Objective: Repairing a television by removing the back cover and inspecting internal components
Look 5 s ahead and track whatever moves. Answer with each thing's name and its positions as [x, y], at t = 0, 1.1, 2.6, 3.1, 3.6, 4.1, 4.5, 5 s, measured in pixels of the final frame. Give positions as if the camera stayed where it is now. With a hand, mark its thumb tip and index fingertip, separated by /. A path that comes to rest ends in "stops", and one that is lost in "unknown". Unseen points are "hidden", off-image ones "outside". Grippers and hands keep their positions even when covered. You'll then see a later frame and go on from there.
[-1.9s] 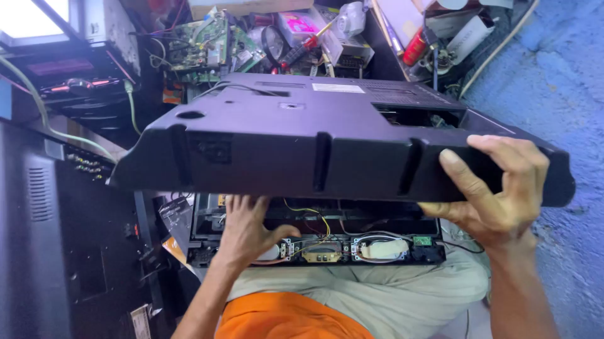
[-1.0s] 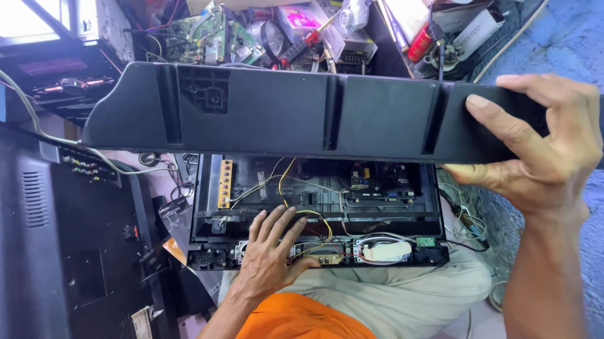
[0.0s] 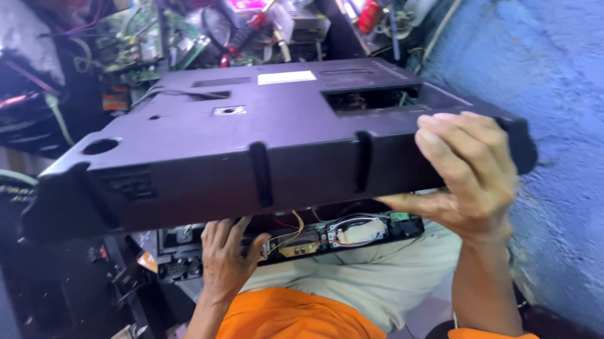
black TV back cover: [283, 132] [284, 158] [278, 110] [280, 107] [283, 111] [285, 115] [283, 113] [281, 117]
left hand: [269, 237]/[250, 215] [231, 263]/[228, 278] [255, 203]/[241, 192] [253, 159]/[253, 148] [220, 154]/[221, 137] [271, 194]/[280, 178] [287, 180]/[286, 166] [297, 176]/[303, 176]
right hand: [374, 183]/[416, 136] [370, 223]/[398, 194] [391, 139]/[417, 78] [388, 143]/[418, 75] [390, 150]/[419, 81] [391, 155]/[418, 90] [387, 154]/[416, 87] [385, 168]/[416, 100]

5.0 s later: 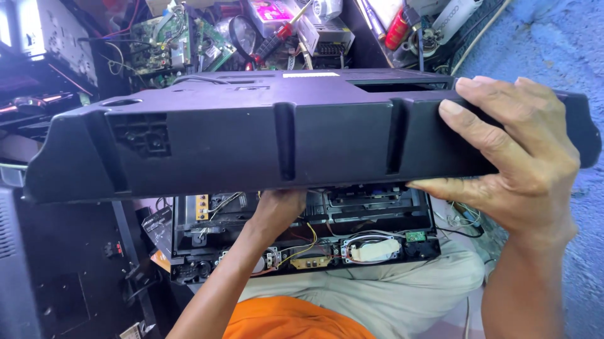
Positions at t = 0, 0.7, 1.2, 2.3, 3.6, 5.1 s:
black TV back cover: [302, 122] [305, 116] [291, 116] [280, 69] [299, 110] [302, 112]
left hand: [312, 184]/[317, 184] [289, 198]/[294, 194] [302, 182]/[308, 175] [314, 161]/[317, 146] [306, 170]/[317, 155] [301, 171]/[316, 163]
right hand: [408, 179]/[445, 111] [409, 170]/[442, 103] [392, 160]/[408, 107] [412, 125]/[429, 44] [416, 154]/[440, 85] [415, 160]/[440, 90]

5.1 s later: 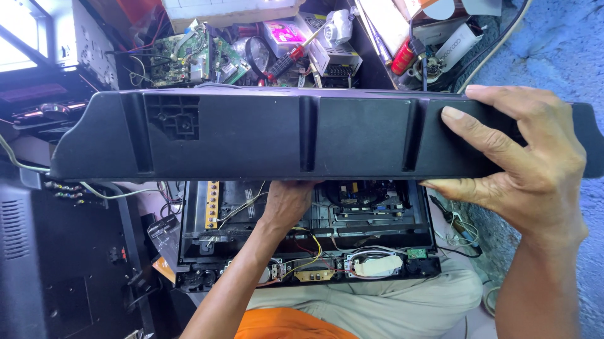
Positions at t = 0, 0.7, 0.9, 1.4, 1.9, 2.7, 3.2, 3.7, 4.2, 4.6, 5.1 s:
black TV back cover: [316, 130] [314, 132] [314, 136] [316, 151] [309, 168] [304, 164] [308, 176] [306, 180] [296, 187] [300, 192] [307, 199]
left hand: [308, 183]/[324, 176] [311, 185]/[309, 191] [258, 189]/[258, 186] [105, 161]/[150, 137] [159, 194]/[153, 167] [148, 174]/[164, 147] [154, 183]/[172, 151] [161, 172]/[170, 151] [160, 175]/[169, 161] [166, 177]/[175, 165] [155, 177]/[180, 173]
right hand: [423, 181]/[450, 116] [422, 184]/[452, 131] [419, 196]/[442, 155] [424, 228]/[450, 213] [408, 257]/[434, 248] [396, 254]/[419, 235] [390, 268]/[416, 259] [378, 271]/[395, 267] unknown

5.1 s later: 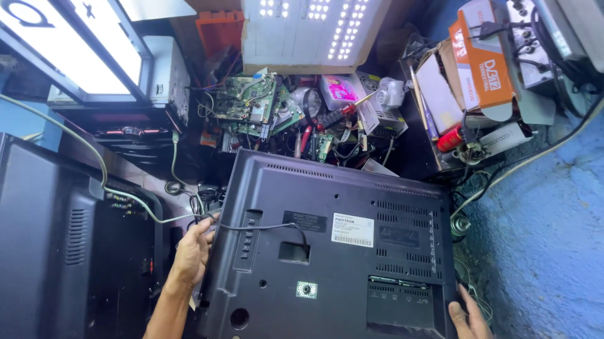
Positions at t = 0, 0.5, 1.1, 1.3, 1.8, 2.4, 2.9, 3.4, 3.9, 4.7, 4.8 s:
black TV back cover: [330, 259] [337, 260] [330, 259] [332, 260] [346, 266] [377, 232] [390, 239] [367, 254] [379, 257] [349, 268] [351, 269]
black power cord: [250, 228] [250, 228] [250, 228] [250, 228] [250, 228] [250, 228] [222, 255] [197, 242] [181, 254] [360, 272] [384, 288]
left hand: [207, 222]/[226, 217] [221, 216]/[231, 229] [215, 217]/[228, 217] [214, 218]/[230, 220] [215, 222]/[233, 221] [195, 238]/[202, 239] [219, 239]/[215, 217] [197, 235]/[202, 224] [204, 259]/[196, 251] outside outside/[394, 329]
right hand: [455, 309]/[461, 291] [465, 293]/[467, 286] [416, 296]/[455, 268] [422, 316]/[427, 288] [420, 291]/[411, 272] [467, 261]/[459, 246] [484, 275]/[471, 258] [447, 284]/[442, 265] [455, 289]/[449, 272] [426, 298]/[414, 291] [426, 300]/[415, 292]

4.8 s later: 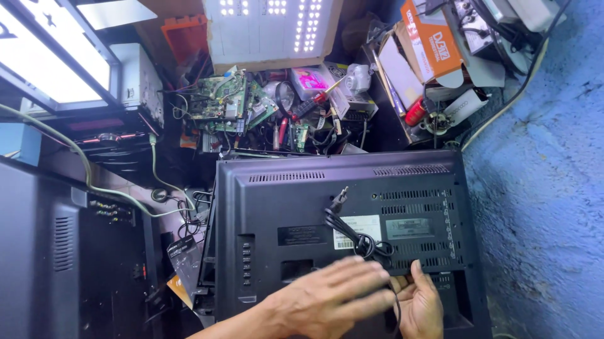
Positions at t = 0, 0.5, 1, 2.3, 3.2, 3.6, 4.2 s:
black TV back cover: [344, 250] [358, 262] [355, 267] [541, 311] outside outside outside
black power cord: [359, 240] [359, 240] [359, 240] outside outside outside outside
left hand: [355, 309]/[386, 288] [311, 207]/[284, 170] [311, 217]/[288, 180] [532, 306]/[476, 194] [596, 331]/[594, 269] [563, 299]/[549, 242] [550, 283]/[529, 221]
right hand: [419, 267]/[408, 261] [430, 268]/[419, 260] [421, 285]/[415, 264] outside outside [590, 330]/outside [543, 295]/outside

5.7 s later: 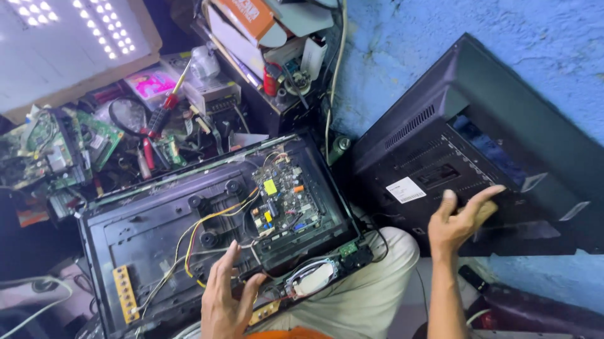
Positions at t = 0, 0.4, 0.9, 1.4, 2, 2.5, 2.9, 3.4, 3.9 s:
open TV chassis with circuit board: [222, 240] [222, 240] [222, 240] [228, 255] [220, 256] [230, 250] [236, 246] [223, 245] [221, 248]
left hand: [262, 280]/[234, 246] [244, 288]/[218, 260] [154, 300]/[130, 287] [92, 298]/[99, 289] [98, 259]/[79, 255] [194, 184]/[190, 172] [208, 171]/[209, 167] [199, 170]/[197, 170] [200, 172]/[193, 180]
right hand: [449, 194]/[497, 187] [423, 221]/[461, 216] [356, 239]/[356, 223] [346, 204]/[343, 203] [312, 177]/[316, 165] unknown

